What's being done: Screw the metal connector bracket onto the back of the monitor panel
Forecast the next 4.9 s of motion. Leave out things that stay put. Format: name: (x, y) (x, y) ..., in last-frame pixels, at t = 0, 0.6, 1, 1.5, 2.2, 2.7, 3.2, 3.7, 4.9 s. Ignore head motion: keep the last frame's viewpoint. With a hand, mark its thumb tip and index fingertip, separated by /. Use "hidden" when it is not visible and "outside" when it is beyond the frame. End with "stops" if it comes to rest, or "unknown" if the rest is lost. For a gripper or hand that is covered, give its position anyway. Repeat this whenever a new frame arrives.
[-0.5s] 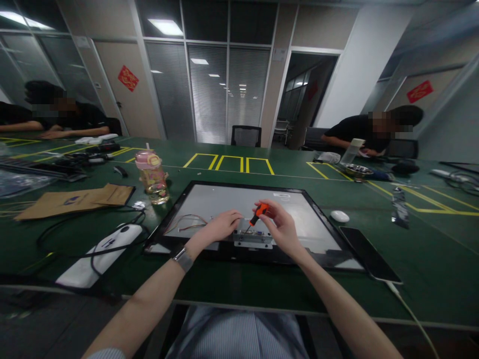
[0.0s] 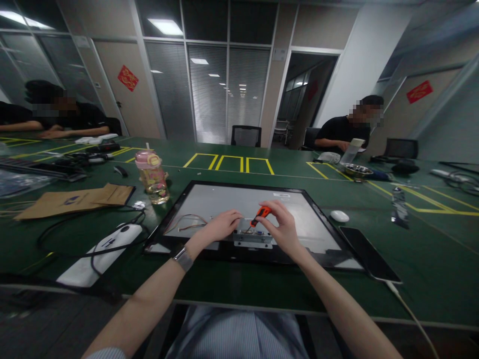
orange and black screwdriver: (257, 218) (257, 216) (274, 213) stops
right hand: (259, 217)/(259, 205) (265, 213)/(266, 195) (272, 210)/(273, 197) (269, 211)/(270, 199) (280, 202)/(272, 200) (281, 201)/(273, 199) (280, 202)/(272, 201) (275, 207)/(270, 203) (276, 205)/(271, 198)

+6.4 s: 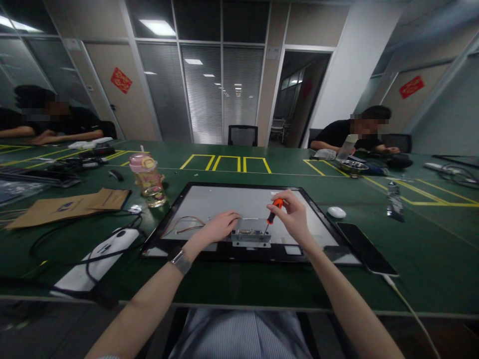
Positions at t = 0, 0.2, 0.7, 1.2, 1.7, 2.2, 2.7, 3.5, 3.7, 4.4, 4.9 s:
right hand: (269, 206)/(271, 203) (272, 203)/(270, 203) (276, 201)/(269, 198) (279, 199)/(271, 199) (278, 199)/(269, 202) (274, 203)/(266, 201) (273, 205)/(267, 204) (270, 208)/(268, 201) (271, 206)/(267, 200) (272, 206)/(266, 194) (269, 207)/(266, 194)

